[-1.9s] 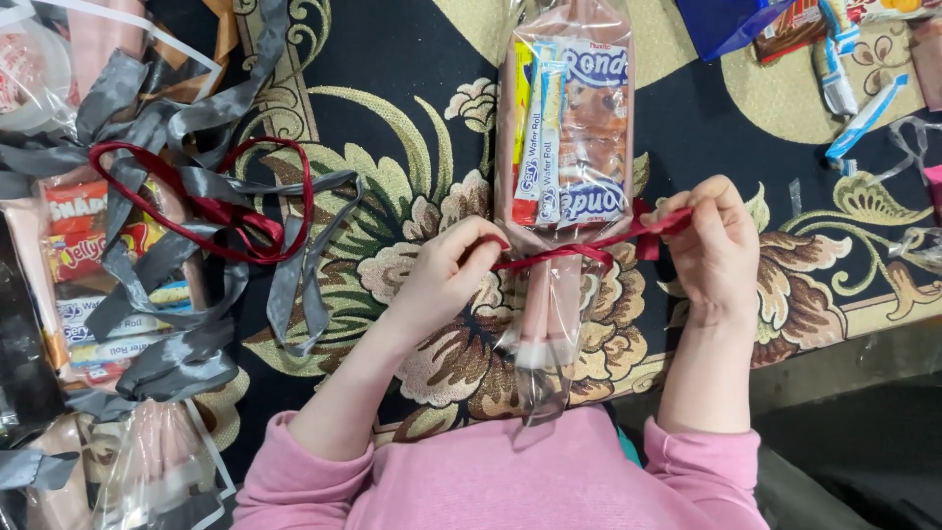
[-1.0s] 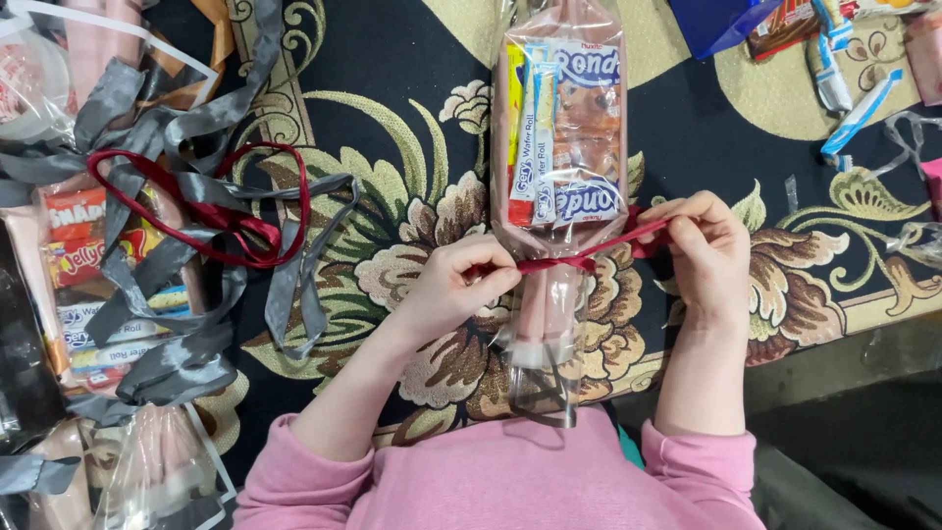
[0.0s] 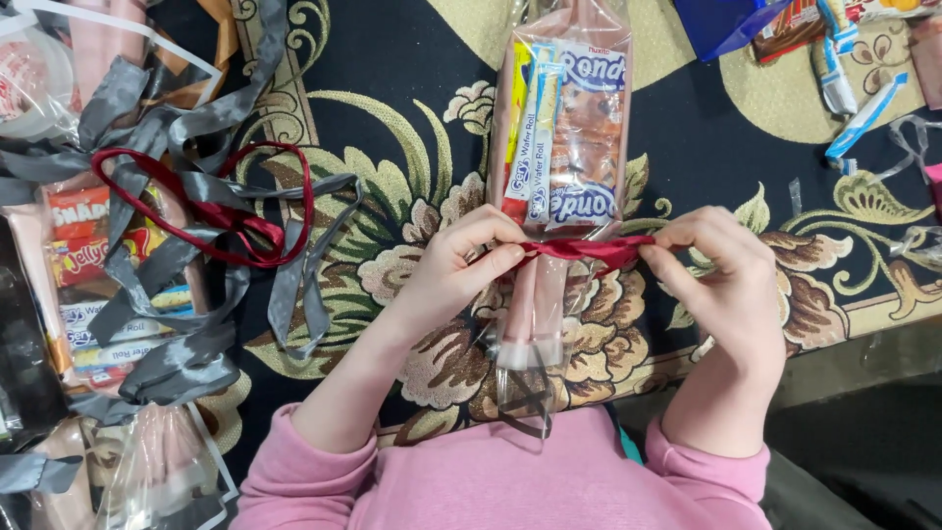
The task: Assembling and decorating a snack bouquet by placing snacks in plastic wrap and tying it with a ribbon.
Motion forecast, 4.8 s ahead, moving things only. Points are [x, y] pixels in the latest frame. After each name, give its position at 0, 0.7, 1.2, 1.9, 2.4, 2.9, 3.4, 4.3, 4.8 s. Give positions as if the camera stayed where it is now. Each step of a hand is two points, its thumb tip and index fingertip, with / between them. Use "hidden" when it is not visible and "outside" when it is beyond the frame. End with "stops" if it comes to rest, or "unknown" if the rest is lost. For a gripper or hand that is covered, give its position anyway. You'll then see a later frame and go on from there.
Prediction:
dark red satin ribbon: [580, 250] [570, 257] [570, 263] [561, 277] [566, 250] [559, 263] [558, 263] [539, 232] [535, 227]
left hand: [515, 253]/[524, 255] [516, 252]/[530, 255] [515, 254]/[529, 257] [514, 257]/[530, 257] [497, 256]/[508, 264] [472, 246]/[477, 264] [515, 270]/[521, 262] [473, 225]/[480, 229] [447, 219]/[455, 231]
right hand: [649, 252]/[660, 248] [621, 264]/[609, 241] [645, 267]/[621, 252] [615, 308]/[600, 290] [656, 243]/[662, 239] [679, 218]/[680, 212] [604, 276]/[606, 263] [614, 244]/[606, 240] [633, 241]/[629, 238]

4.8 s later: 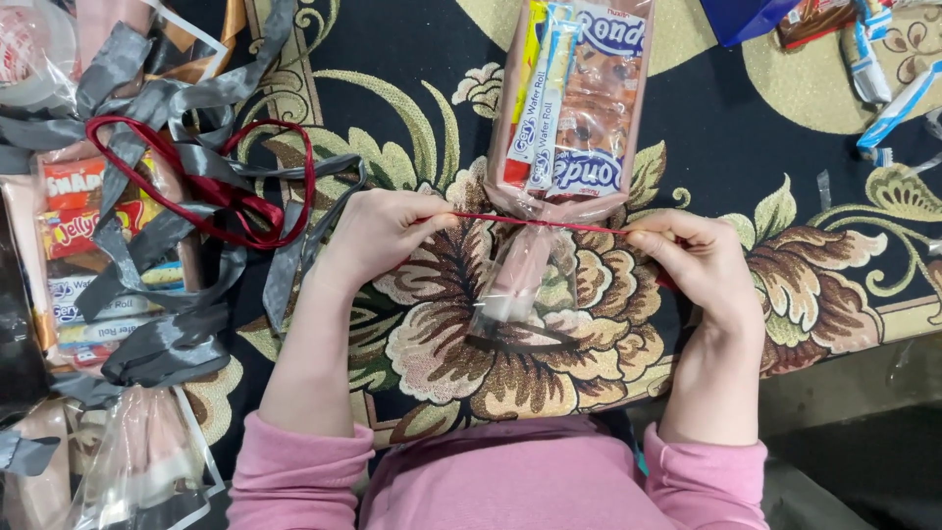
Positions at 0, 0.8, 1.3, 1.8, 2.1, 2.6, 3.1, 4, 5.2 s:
dark red satin ribbon: [534, 222] [535, 220] [532, 223] [542, 220] [550, 219] [567, 207] [574, 178] [568, 184] [591, 213]
left hand: [445, 211]/[453, 225] [430, 213]/[443, 219] [440, 204]/[431, 217] [481, 217]/[468, 214] [485, 208]/[482, 215] [547, 183]/[570, 175] [568, 188]/[577, 161] [569, 177]/[580, 177] [578, 222]/[591, 221]
right hand: [634, 239]/[630, 236] [642, 237]/[636, 235] [623, 226]/[618, 223] [635, 228]/[634, 227] [635, 234]/[641, 250] [624, 164]/[616, 179] [603, 177]/[600, 165] [602, 174]/[605, 147] [565, 200]/[562, 181]

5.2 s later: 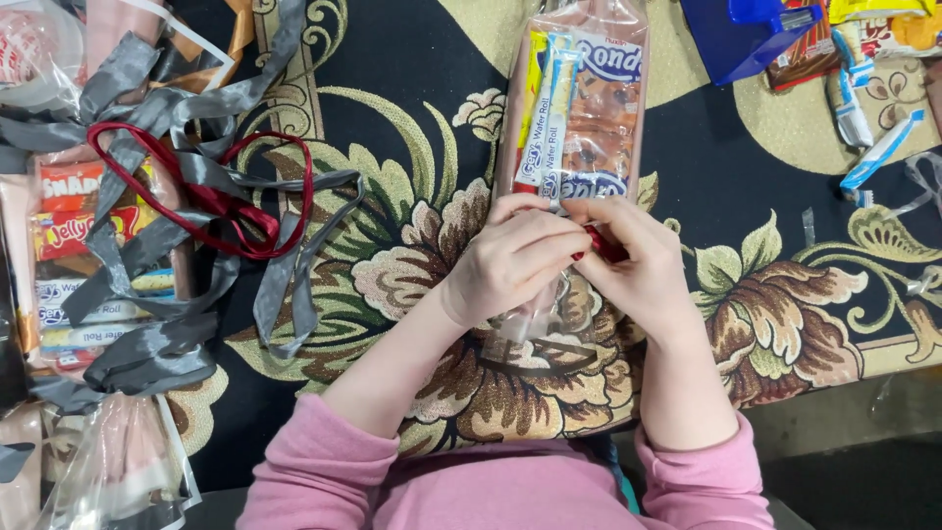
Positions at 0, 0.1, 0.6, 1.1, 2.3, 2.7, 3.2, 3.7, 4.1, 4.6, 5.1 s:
dark red satin ribbon: [592, 241] [589, 246] [584, 236] [582, 229] [569, 240] [569, 239] [566, 239] [563, 240] stops
left hand: [579, 249]/[592, 249] [576, 250]/[593, 246] [565, 240]/[574, 235] [549, 235]/[548, 235] [537, 243]/[536, 233] [520, 229]/[537, 226] [520, 231]/[530, 235] [511, 226]/[508, 219] [495, 230]/[489, 221] [508, 248]/[495, 244] [488, 255]/[477, 259]
right hand: [566, 228]/[565, 210] [570, 231]/[559, 216] [580, 250]/[574, 245] [639, 219]/[637, 217] [648, 238]/[654, 227] [656, 229]/[659, 228] [638, 242]/[642, 231] [656, 228]/[657, 255] [666, 233]/[659, 250] [647, 240]/[643, 240] [662, 237]/[656, 251]

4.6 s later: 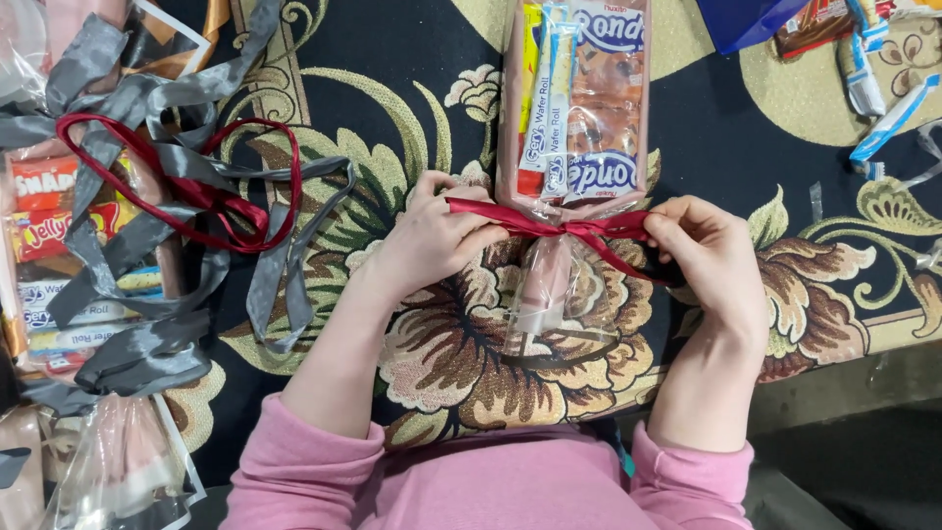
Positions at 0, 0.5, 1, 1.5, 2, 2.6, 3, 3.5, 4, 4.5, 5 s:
cellophane-wrapped pink snack bouquet with Rondo and wafer rolls: [573, 138] [573, 138] [573, 138] [573, 138] [589, 142] [630, 125] [610, 114] [653, 99] [655, 89] [672, 91] [675, 96]
dark red satin ribbon: [565, 228] [563, 230] [562, 231] [569, 229] [567, 247] [496, 114] [498, 92] [520, 94] [527, 91] [539, 94] [547, 94]
left hand: [507, 232]/[494, 227] [487, 239]/[475, 244] [482, 236]/[468, 244] [484, 187]/[499, 174] [484, 185]/[509, 150] [293, 133]/[339, 89] [386, 109]/[384, 105] [369, 107]/[369, 89] [419, 116]/[397, 86] [428, 131]/[432, 114] [418, 115]/[415, 64]
right hand: [650, 222]/[647, 223] [666, 219]/[659, 234] [665, 222]/[658, 236] [697, 163]/[678, 150] [644, 110]/[647, 103] [632, 174]/[625, 161] [626, 151]/[620, 132] [664, 154]/[665, 119] [690, 140]/[680, 86] [692, 140]/[686, 85] [682, 143]/[682, 103]

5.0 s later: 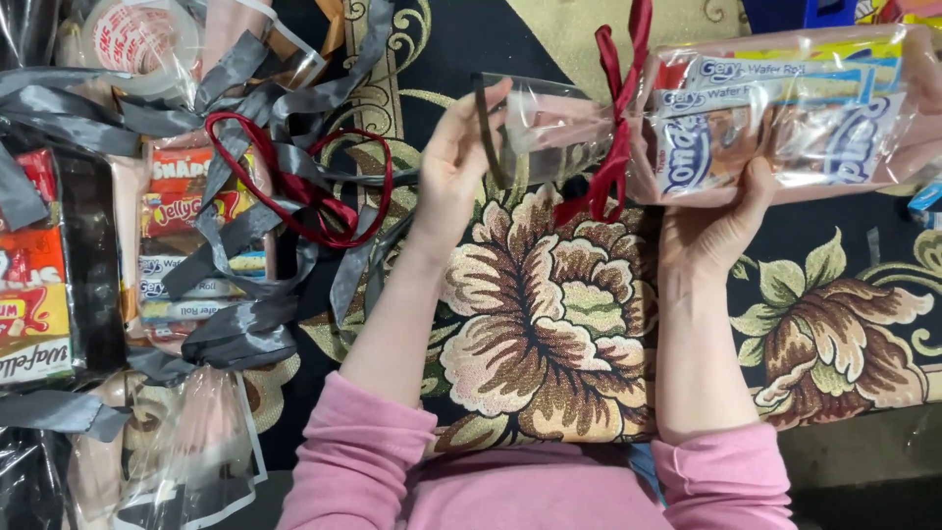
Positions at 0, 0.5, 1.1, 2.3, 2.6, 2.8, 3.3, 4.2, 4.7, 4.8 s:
cellophane-wrapped pink snack bouquet with Rondo and wafer rolls: [754, 118] [761, 119] [760, 129] [781, 134] [776, 134] [795, 136] [752, 169] [626, 152] stops
dark red satin ribbon: [618, 118] [625, 118] [639, 129] [634, 139] [631, 142] [653, 138] [609, 234] [583, 258] [558, 263] [552, 265]
left hand: [497, 133]/[501, 87] [521, 150]/[509, 140] [542, 187]/[541, 192] [478, 153]/[481, 81] [502, 141]/[510, 134] [529, 168]/[528, 169] [499, 145]/[534, 140] [552, 245]/[549, 232] [543, 248]/[518, 278] [547, 247]/[538, 236]
right hand: [751, 167]/[747, 131] [760, 166]/[753, 132] [771, 167]/[755, 137] [780, 172]/[768, 134] [781, 175]/[765, 135] [800, 181]/[793, 140] [783, 189]/[778, 127] [701, 154]/[767, 128] [578, 259]/[574, 255] [571, 266]/[568, 262]

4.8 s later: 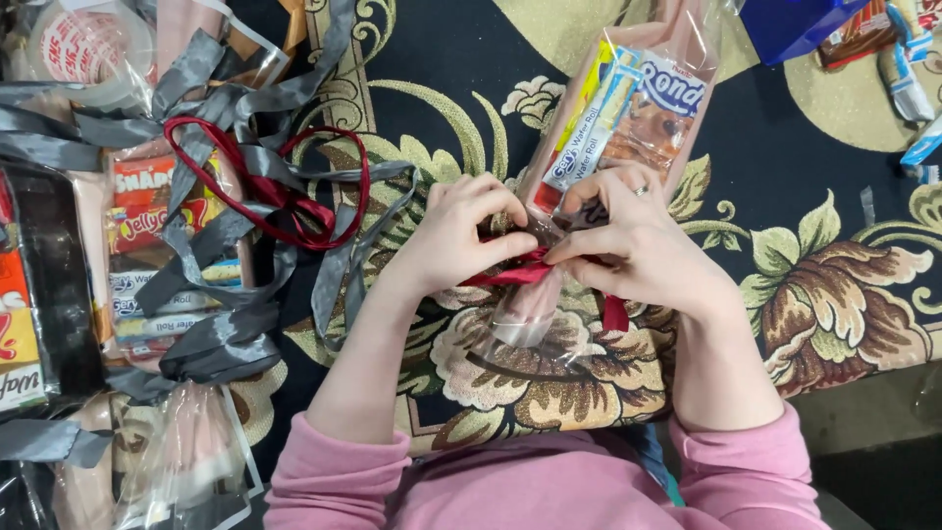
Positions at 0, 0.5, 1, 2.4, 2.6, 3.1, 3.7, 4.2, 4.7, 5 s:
dark red satin ribbon: [542, 261] [548, 250] [555, 249] [540, 235] [538, 237] [541, 235] [539, 234] [539, 235] [533, 243] [535, 246]
left hand: [535, 242]/[525, 231] [542, 235]/[534, 231] [523, 211]/[505, 224] [511, 177]/[514, 183] [523, 201]/[526, 178] [511, 188]/[492, 206] [513, 184]/[523, 178] [509, 183]/[513, 175] [480, 174]/[486, 173] [479, 176]/[486, 177]
right hand: [561, 260]/[557, 256] [572, 261]/[590, 254] [574, 272]/[597, 270] [537, 188]/[536, 196] [546, 180]/[540, 192] [531, 199]/[536, 192] [542, 189]/[547, 168] [548, 182]/[560, 151] [591, 295]/[602, 282] [621, 288]/[620, 292]

